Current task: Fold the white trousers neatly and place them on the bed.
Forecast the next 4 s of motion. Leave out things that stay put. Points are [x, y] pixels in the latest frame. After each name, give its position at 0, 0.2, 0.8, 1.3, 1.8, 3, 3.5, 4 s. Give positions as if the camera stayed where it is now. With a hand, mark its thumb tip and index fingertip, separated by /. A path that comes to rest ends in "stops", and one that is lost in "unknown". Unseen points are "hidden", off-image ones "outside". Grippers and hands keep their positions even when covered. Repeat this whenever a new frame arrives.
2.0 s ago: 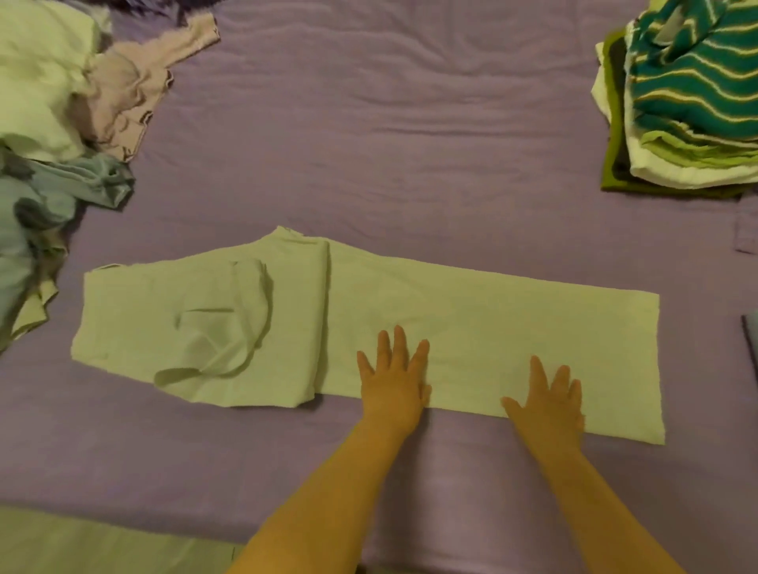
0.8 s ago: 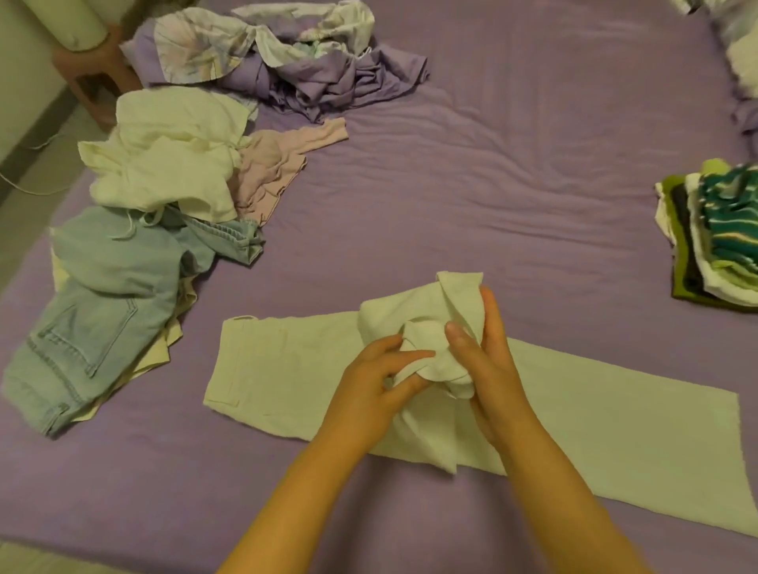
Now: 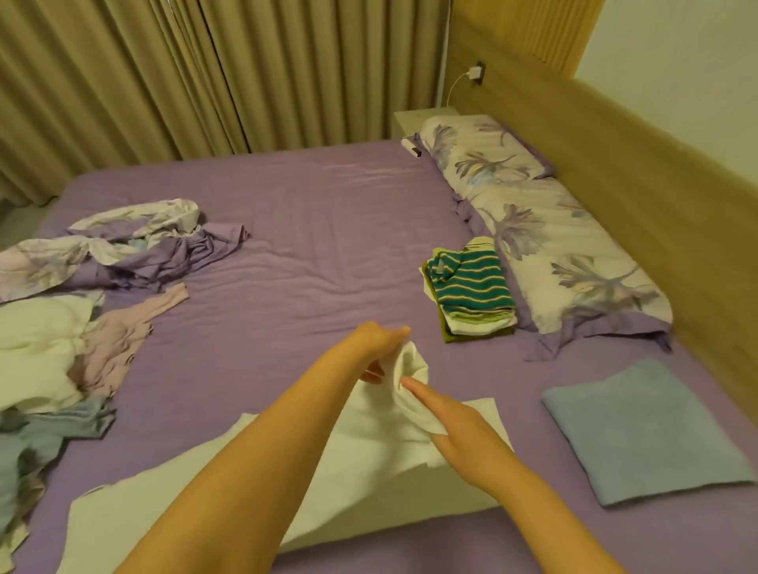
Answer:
white trousers: [349, 467] [358, 471] [268, 498] [285, 483] [370, 485] [341, 460] [318, 479] [318, 479]
left hand: [412, 327]/[395, 353] [420, 344]/[405, 354] [293, 338]/[305, 322] [306, 318]/[329, 302] [428, 351]/[430, 341] [484, 390]/[494, 390] [462, 460]/[465, 426] [432, 489]/[403, 470]
right hand: [429, 425]/[402, 379] [429, 430]/[407, 380] [325, 419]/[308, 420] [408, 421]/[425, 372] [523, 475]/[512, 452] [527, 480]/[525, 453] [497, 446]/[513, 430] [477, 416]/[497, 395]

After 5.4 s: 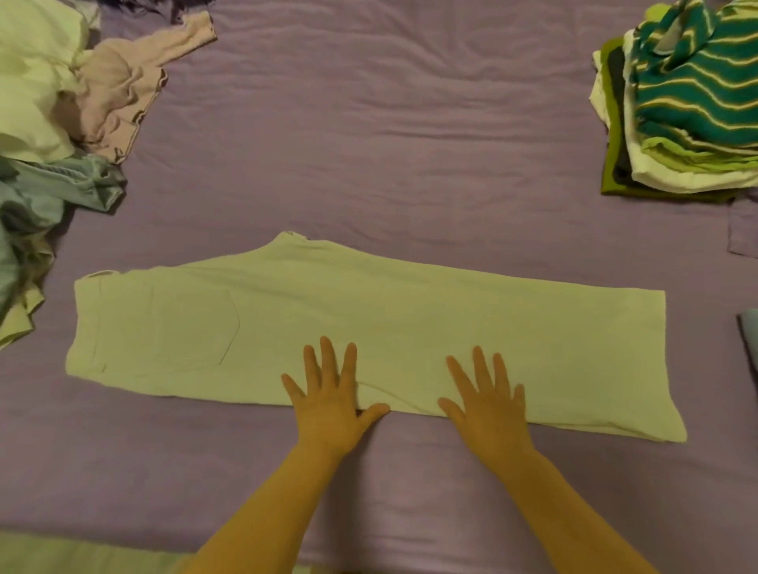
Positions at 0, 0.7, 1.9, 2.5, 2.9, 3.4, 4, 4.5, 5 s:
white trousers: [373, 337] [368, 335] [359, 325] [359, 325] [330, 333] [325, 316] [325, 316] [317, 320] [308, 331]
left hand: [387, 400]/[346, 345] [377, 410]/[370, 408] [477, 362]/[479, 302] [305, 247]/[291, 223] [292, 239]/[297, 241] [290, 225]/[284, 212] [129, 322]/[89, 310] [88, 315]/[102, 321] [98, 244]/[140, 239]
right hand: [442, 392]/[457, 353] [474, 384]/[489, 343] [498, 318]/[524, 275] [352, 322]/[355, 281] [315, 293]/[314, 256] [303, 311]/[318, 284] [218, 348]/[222, 306] [184, 353]/[207, 310] [56, 302]/[83, 226]

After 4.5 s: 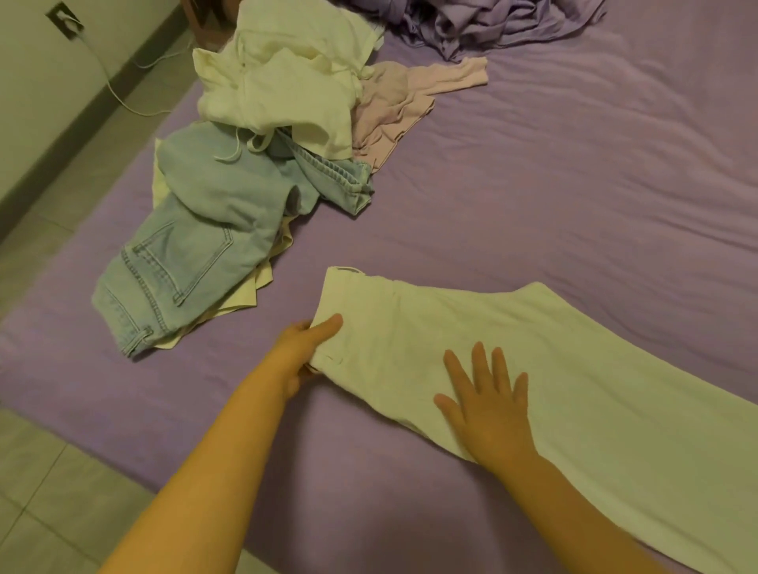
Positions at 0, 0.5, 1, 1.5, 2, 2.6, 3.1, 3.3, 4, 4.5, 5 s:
white trousers: [563, 402] [660, 446] [750, 498] [711, 492] [708, 490] [708, 490] [708, 490] [708, 490] outside outside outside
left hand: [340, 318]/[328, 322] [528, 293]/[540, 293] [745, 376]/[720, 325] outside/[704, 434] [688, 469]/[649, 415] [659, 455]/[638, 393] [623, 430]/[601, 384] [574, 395]/[546, 349] outside outside outside
right hand: [443, 399]/[452, 353] [506, 351]/[544, 275] outside outside outside [681, 458]/[722, 430] [671, 442]/[676, 414] [632, 446]/[638, 420] outside outside outside

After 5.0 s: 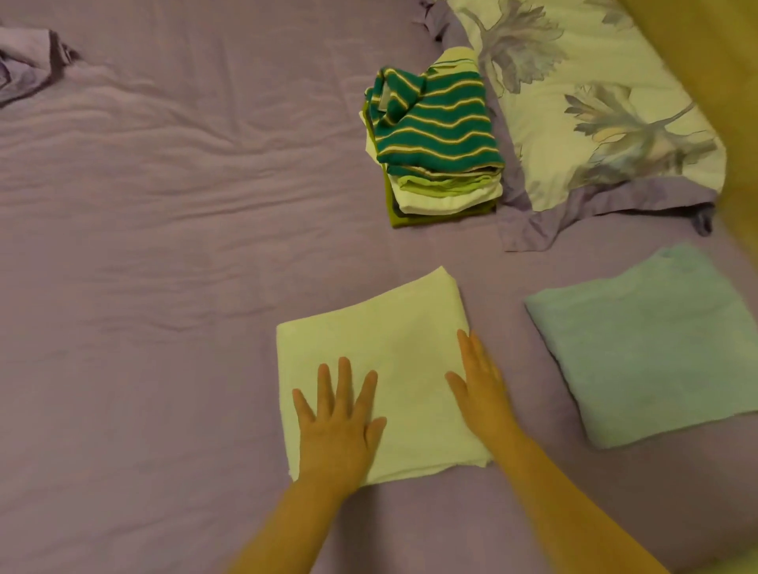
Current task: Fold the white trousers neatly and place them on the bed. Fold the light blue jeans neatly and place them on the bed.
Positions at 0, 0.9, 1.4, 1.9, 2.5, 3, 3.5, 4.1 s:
white trousers: [381, 385] [430, 383] [659, 337] [647, 350] [634, 338] [634, 338] hidden hidden
left hand: [379, 406]/[363, 377] [340, 351]/[330, 369] [571, 317]/[543, 319] [593, 359]/[570, 353] [567, 418]/[569, 438] outside unknown
right hand: [450, 369]/[465, 328] [525, 341]/[532, 366] outside [731, 341]/[744, 325] [648, 379]/[647, 342] outside unknown

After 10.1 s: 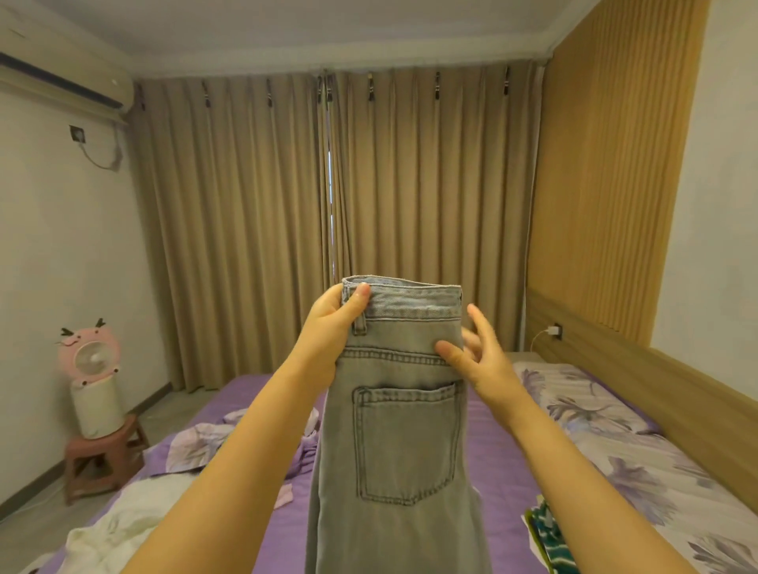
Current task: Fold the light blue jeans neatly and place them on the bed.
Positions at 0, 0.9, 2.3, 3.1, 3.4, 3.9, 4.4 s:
light blue jeans: [400, 438] [348, 473] outside outside outside outside outside
left hand: [365, 287]/[378, 291] [291, 323]/[286, 345] [235, 564]/outside outside outside outside outside
right hand: [437, 346]/[457, 305] [374, 387]/[372, 381] outside outside outside outside outside

